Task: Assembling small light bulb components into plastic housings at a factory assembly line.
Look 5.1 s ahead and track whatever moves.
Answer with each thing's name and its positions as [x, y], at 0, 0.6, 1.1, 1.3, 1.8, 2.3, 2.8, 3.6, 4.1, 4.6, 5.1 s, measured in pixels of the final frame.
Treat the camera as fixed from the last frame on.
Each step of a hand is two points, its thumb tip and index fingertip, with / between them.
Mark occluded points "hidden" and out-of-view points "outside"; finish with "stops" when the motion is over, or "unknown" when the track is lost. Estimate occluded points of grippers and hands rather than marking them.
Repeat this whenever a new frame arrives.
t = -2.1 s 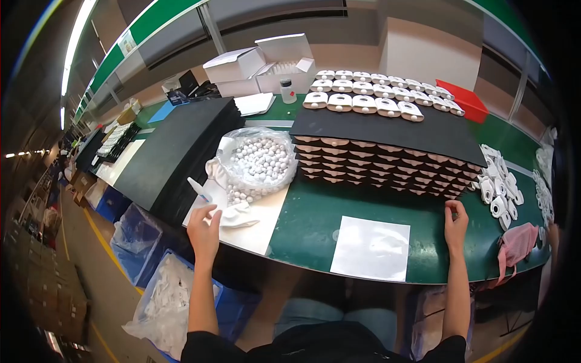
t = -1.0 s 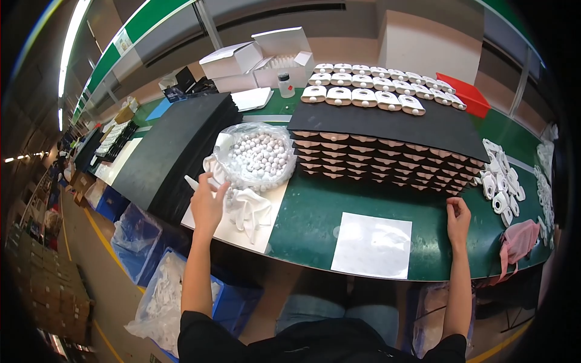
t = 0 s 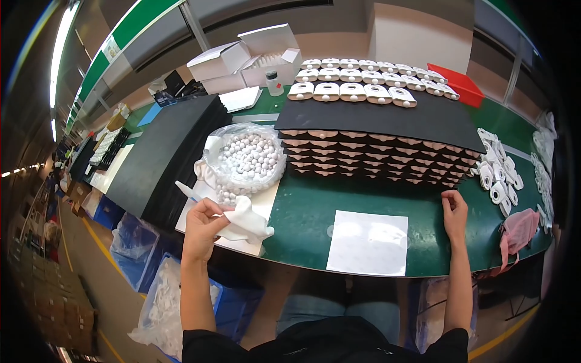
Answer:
white wiping cloth: [245, 222] [268, 230] [262, 217] [278, 232] [297, 242] [285, 270] [300, 276] [364, 239] [348, 249] [349, 223] [233, 205]
left hand: [229, 215]/[223, 211] [267, 243]/[259, 227] [249, 213]/[248, 213] [271, 230]/[271, 228] [266, 228]/[266, 234] [280, 263]/[282, 254] [297, 264]/[301, 257] [355, 248]/[366, 241] [346, 254]/[350, 249] [354, 207]/[351, 207] [212, 186]/[222, 188]
right hand: [446, 198]/[445, 196] [448, 197]/[448, 193] [450, 199]/[449, 195] [396, 214]/[398, 208] [332, 231]/[330, 232] [295, 272]/[296, 262] [341, 270]/[341, 260] [430, 237]/[429, 233] stops

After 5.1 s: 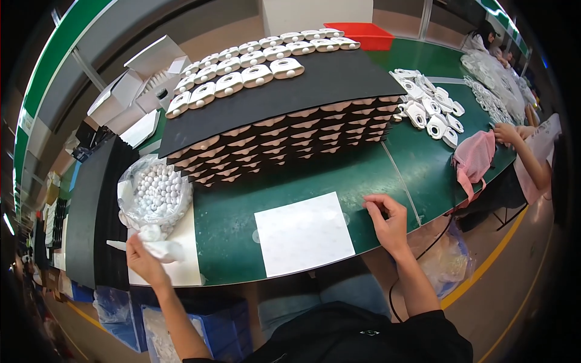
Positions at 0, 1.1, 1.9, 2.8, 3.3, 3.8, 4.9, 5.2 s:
white wiping cloth: [160, 245] [159, 260] stops
small translucent glue bottle: hidden [112, 250] [343, 197] [329, 204] [329, 202] [331, 183] [119, 225] [129, 237]
white pointed bottle cap: [115, 244] [91, 256] [265, 169] [277, 172] [283, 175] [279, 172] [107, 226] [114, 231]
left hand: [134, 236]/[145, 232] [97, 246]/[96, 248] [271, 165]/[282, 162] [280, 169]/[287, 165] [285, 173]/[287, 172] [271, 168]/[282, 169] [116, 223]/[112, 226] [120, 230]/[114, 230]
right hand: [371, 204]/[368, 200] [373, 206]/[370, 200] [337, 202]/[342, 194] [312, 212]/[330, 204] [313, 208]/[333, 204] [330, 187]/[332, 177] [365, 167]/[356, 175] [365, 167]/[358, 176]

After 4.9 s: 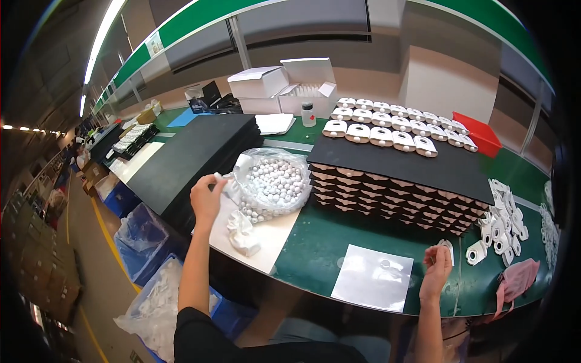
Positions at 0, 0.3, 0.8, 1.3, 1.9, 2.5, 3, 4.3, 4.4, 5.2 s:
small translucent glue bottle: [227, 184] [220, 198] [233, 199] stops
white plastic housing: [446, 250] [446, 250] [446, 250] [451, 258] [396, 258] [392, 262] [423, 252] [445, 164] [449, 154] [448, 153]
small white bulb: hidden hidden hidden [394, 231] [394, 226] [395, 226] [399, 237] hidden hidden [450, 159]
left hand: [224, 181]/[217, 181] [217, 188]/[210, 185] [299, 215]/[306, 216] [395, 223]/[396, 227] [392, 227]/[395, 220] [391, 228]/[396, 223] [395, 237]/[399, 236] [384, 228]/[383, 223] [382, 222]/[381, 220] [379, 216]/[385, 221]
right hand: [443, 248]/[434, 251] [442, 249]/[434, 253] [460, 259]/[467, 255] [445, 268]/[451, 263] [400, 266]/[401, 260] [398, 268]/[400, 261] [420, 257]/[418, 250] [449, 179]/[452, 169] [455, 166]/[459, 157] [501, 189]/[502, 182]

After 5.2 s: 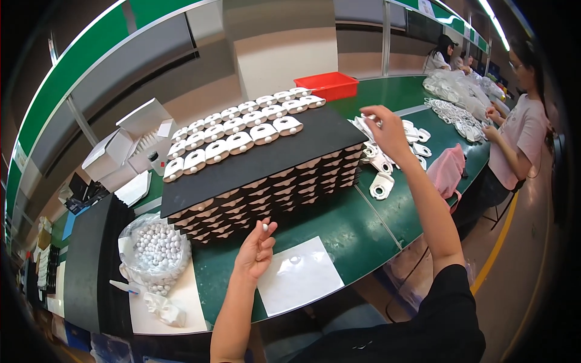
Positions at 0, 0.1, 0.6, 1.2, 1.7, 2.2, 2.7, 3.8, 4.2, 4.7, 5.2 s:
white plastic housing: [381, 186] [381, 186] [384, 190] [311, 248] [297, 251] [311, 241] [322, 226] [304, 203] [314, 115] [311, 121] [311, 121]
small white bulb: [265, 227] [263, 227] [266, 225] [267, 221] [267, 221] [278, 227] [296, 239] [316, 151] [322, 124] stops
small white bulb: hidden hidden hidden hidden hidden hidden hidden hidden [256, 243] [264, 226] [263, 222]
left hand: [258, 223]/[268, 223] [254, 221]/[267, 226] [256, 222]/[267, 221] [262, 224]/[267, 222] [263, 225]/[268, 222] [277, 232]/[278, 223] [299, 245]/[296, 234] [294, 245]/[288, 226] [248, 224]/[256, 223] [261, 226]/[264, 220] [257, 222]/[266, 220]
right hand: [368, 120]/[365, 114] [386, 141]/[382, 134] [395, 191]/[377, 182] [313, 251]/[311, 238] [307, 252]/[307, 248] [314, 244]/[310, 240] [324, 231]/[317, 226] [315, 203]/[310, 191] [318, 107]/[322, 105] [377, 137]/[380, 132] [391, 172]/[394, 170]

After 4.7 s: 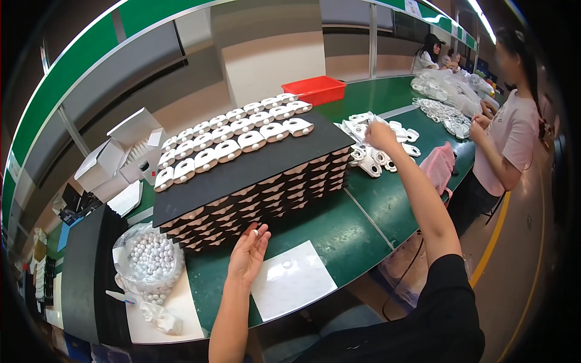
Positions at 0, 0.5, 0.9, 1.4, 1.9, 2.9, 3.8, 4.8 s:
white plastic housing: hidden [375, 166] [352, 220] [295, 253] [292, 258] [309, 235] [314, 117] [311, 120]
small white bulb: [255, 232] [254, 228] [258, 228] [260, 229] [263, 229] [291, 249] hidden hidden
left hand: [253, 233]/[255, 226] [248, 229]/[257, 226] [256, 233]/[256, 221] [258, 234]/[258, 226] [260, 234]/[260, 225] [295, 257]/[290, 244] [279, 241]/[274, 228] [270, 233]/[275, 230]
right hand: [365, 140]/[368, 134] [381, 174]/[383, 171] [364, 214]/[361, 212] [304, 254]/[302, 252] [302, 255]/[300, 249] [314, 237]/[307, 232] [325, 116]/[327, 108] [299, 135]/[308, 120]

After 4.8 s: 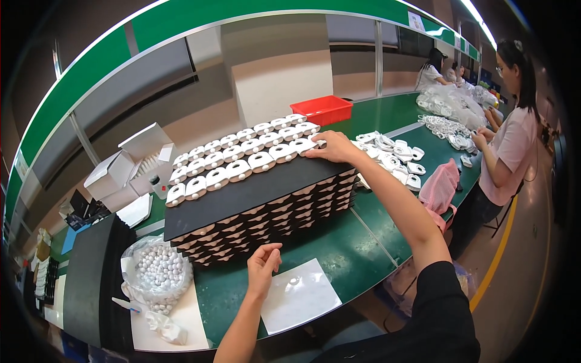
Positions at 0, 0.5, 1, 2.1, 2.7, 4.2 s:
white plastic housing: hidden hidden [379, 183] [360, 218] [361, 217] [299, 273]
handful of small white bulbs: hidden hidden hidden hidden [123, 242] [268, 260]
left hand: [278, 251]/[282, 248] [277, 252]/[280, 247] [277, 251]/[279, 247] [172, 261]/[161, 255] [126, 237]/[127, 234] [264, 243]/[272, 240]
right hand: [306, 156]/[315, 141] [348, 148]/[350, 135] [368, 194]/[380, 177] [368, 221]/[369, 219] [369, 218]/[370, 218] [310, 271]/[308, 267]

